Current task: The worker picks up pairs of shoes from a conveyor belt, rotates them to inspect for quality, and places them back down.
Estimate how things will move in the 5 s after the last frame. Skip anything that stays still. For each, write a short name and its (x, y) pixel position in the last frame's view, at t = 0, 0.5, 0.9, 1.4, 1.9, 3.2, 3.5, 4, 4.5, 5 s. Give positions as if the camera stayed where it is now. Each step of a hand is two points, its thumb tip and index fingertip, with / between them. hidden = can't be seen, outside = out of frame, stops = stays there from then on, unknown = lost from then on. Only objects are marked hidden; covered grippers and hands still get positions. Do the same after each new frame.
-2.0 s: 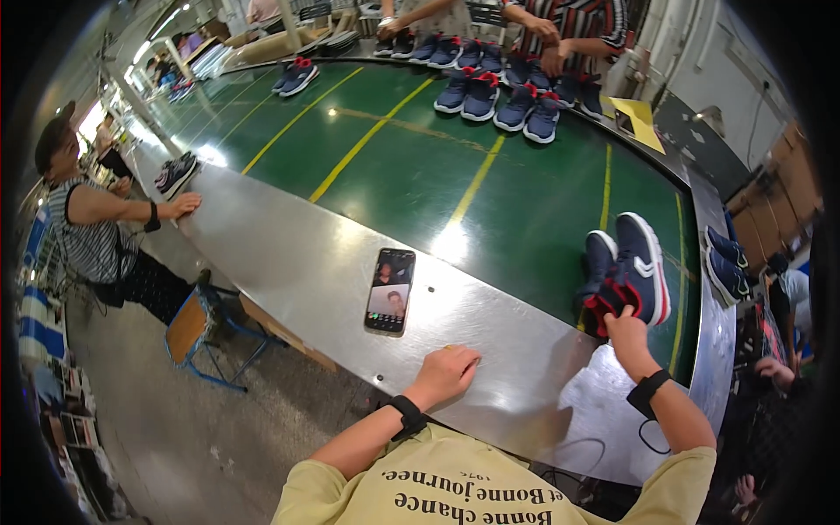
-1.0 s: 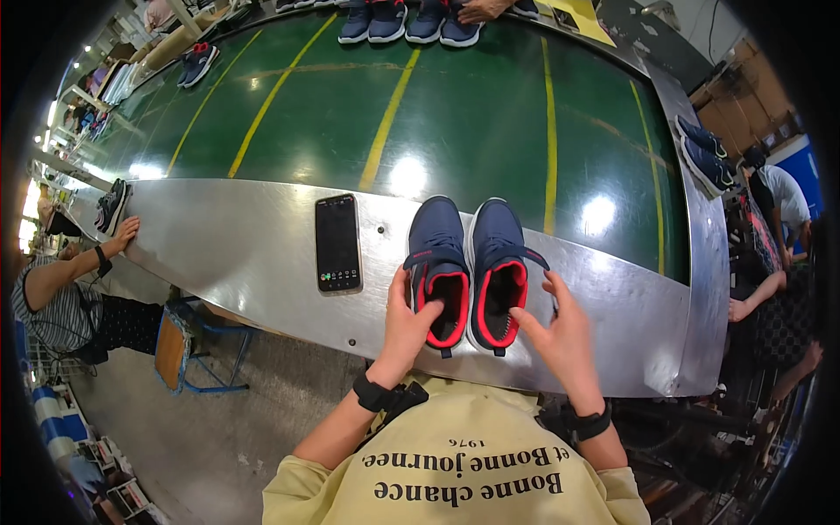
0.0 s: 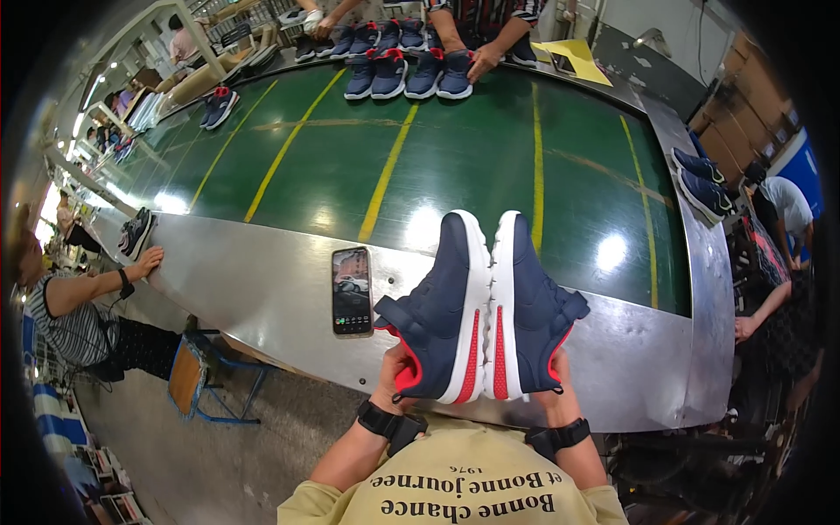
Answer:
navy sneaker with red lining: (444, 308) (436, 284) (420, 307) (433, 313) (423, 320) (458, 310) (464, 308) (607, 156) (606, 132) (606, 132)
navy sneaker with red lining: (530, 307) (509, 317) (509, 317) (528, 306) (529, 313) (515, 301) (511, 286) (589, 195) (577, 127) (577, 127)
small black thread snips: hidden (597, 303) (584, 298) (559, 326) (581, 307) hidden hidden hidden hidden (571, 305)
left hand: (412, 338)/(435, 328) (432, 338)/(402, 287) (422, 338)/(393, 300) (437, 342)/(405, 297) (410, 311)/(395, 293) (421, 325)/(420, 310) (435, 344)/(438, 324) (436, 354)/(441, 348) (436, 356)/(440, 350) (440, 338)/(443, 333)
right hand: (537, 347)/(526, 322) (595, 308)/(586, 287) (555, 308)/(567, 283) (551, 339)/(547, 307) (566, 305)/(568, 292) (566, 315)/(573, 300) (489, 375)/(485, 342) (615, 156)/(625, 171) (574, 138)/(569, 136) (556, 302)/(550, 294)

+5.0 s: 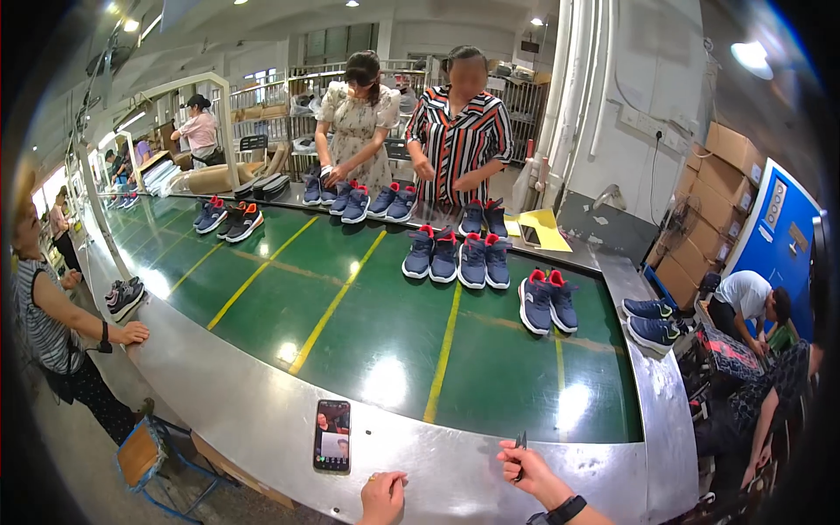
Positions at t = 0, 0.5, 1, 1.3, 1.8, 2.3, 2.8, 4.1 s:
small black thread snips: (521, 453) (495, 468) (469, 475) (472, 474) (466, 472) hidden hidden (497, 466)
left hand: (400, 481)/(404, 477) (404, 475)/(408, 471) (405, 480)/(409, 476) (403, 480)/(407, 477) (398, 480)/(403, 478) (390, 475)/(391, 469) (396, 476)/(396, 471) (417, 478)/(422, 475)
right hand: (507, 451)/(502, 445) (483, 466)/(473, 463) (459, 473)/(456, 474) (460, 469)/(457, 473) (457, 471)/(455, 472) (442, 465)/(441, 466) (455, 467)/(453, 469) (486, 464)/(479, 465)

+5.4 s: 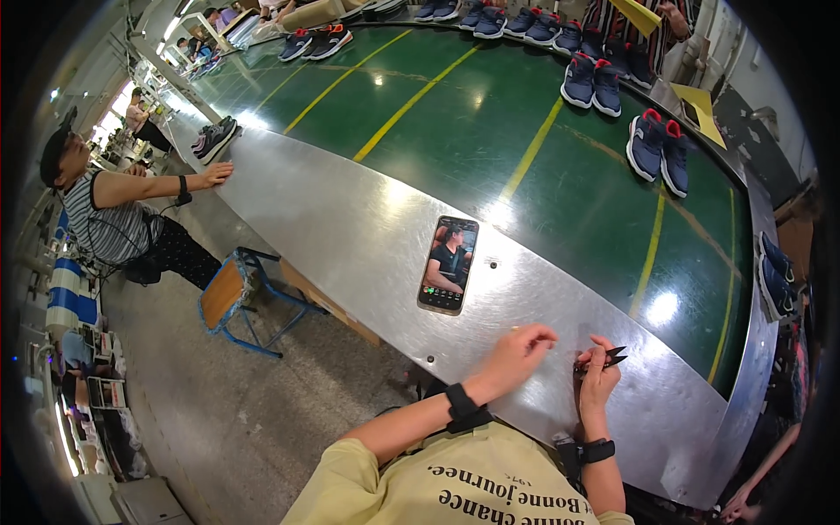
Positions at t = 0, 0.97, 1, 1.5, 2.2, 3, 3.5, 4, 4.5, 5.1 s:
small black thread snips: (609, 358) (638, 404) (639, 405) (639, 403) (638, 402) (637, 401) (638, 401) (637, 394) (640, 396) (620, 388)
left hand: (543, 341)/(550, 337) (623, 348)/(630, 347) (624, 350)/(629, 349) (623, 366)/(608, 360) (625, 371)/(607, 365) (624, 374)/(605, 368) (624, 379)/(601, 369) (621, 376)/(597, 365) (621, 377)/(598, 367) (606, 372)/(584, 366)
right hand: (599, 347)/(591, 340) (626, 391)/(617, 394) (626, 392)/(618, 396) (626, 392)/(620, 392) (626, 395)/(622, 398) (625, 392)/(621, 393) (627, 391)/(620, 393) (625, 385)/(619, 389) (626, 389)/(620, 393) (612, 380)/(611, 380)

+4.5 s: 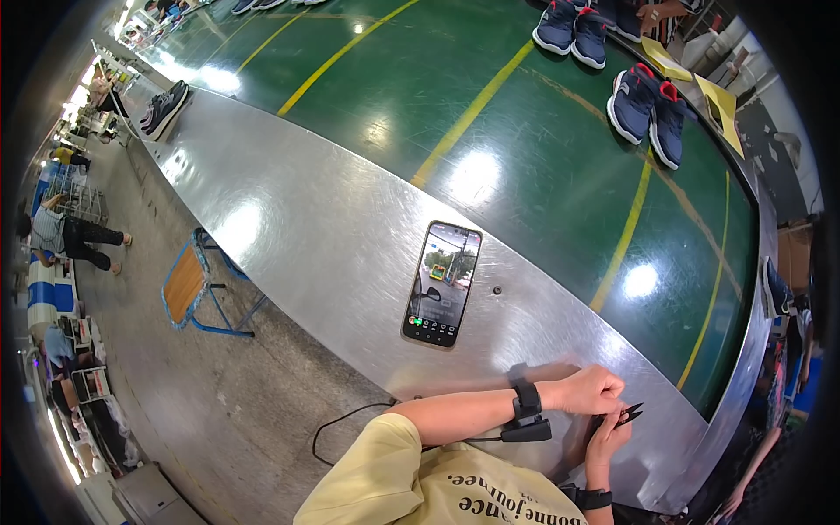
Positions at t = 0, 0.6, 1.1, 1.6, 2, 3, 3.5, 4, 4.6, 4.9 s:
small black thread snips: (629, 415) (611, 407) (604, 388) hidden hidden (606, 392) (617, 391) (613, 399) (602, 382) hidden
left hand: (616, 406)/(594, 393) (601, 395)/(580, 387) (582, 391)/(569, 385) (540, 392)/(534, 391) (537, 369)/(529, 369) (550, 417)/(550, 413) (557, 417)/(557, 411) (563, 419)/(565, 412) (565, 421)/(565, 414) (578, 423)/(576, 414)
right hand: (617, 407)/(610, 407) (605, 399)/(603, 398) (603, 386)/(601, 382) (606, 375)/(599, 365) (600, 377)/(602, 366) (602, 387)/(596, 382) (609, 386)/(599, 383) (607, 389)/(604, 380) (588, 370)/(586, 369) (596, 365)/(597, 358)

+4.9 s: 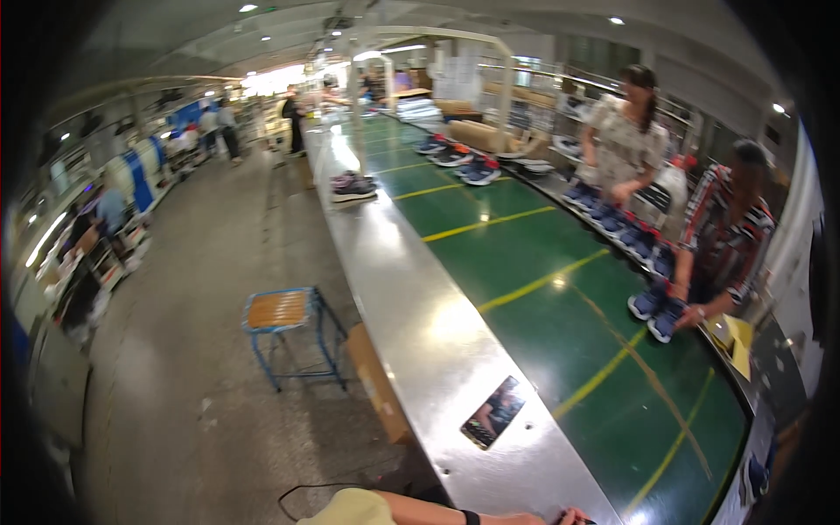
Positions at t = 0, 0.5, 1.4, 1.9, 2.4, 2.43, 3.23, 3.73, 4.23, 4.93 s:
left hand: outside outside outside outside outside outside (525, 522)/outside outside outside outside
right hand: (569, 512)/(571, 511) (571, 509)/(577, 507) (561, 502)/(561, 498) (564, 507)/(558, 505) (566, 505)/(557, 504) (565, 505)/(557, 504) (560, 499)/(557, 499) (558, 500)/(556, 504) (567, 501)/(565, 505) unknown

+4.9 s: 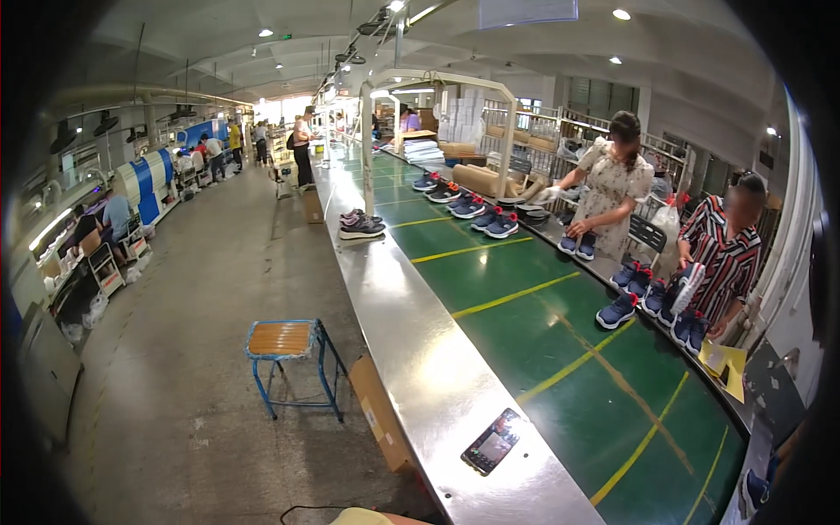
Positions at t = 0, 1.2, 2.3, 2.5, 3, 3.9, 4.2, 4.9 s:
left hand: outside outside (581, 477)/(594, 463) (583, 478)/(592, 466) (593, 476)/(598, 471) (593, 489)/(600, 483) (587, 493)/(590, 489) (592, 489)/(592, 489)

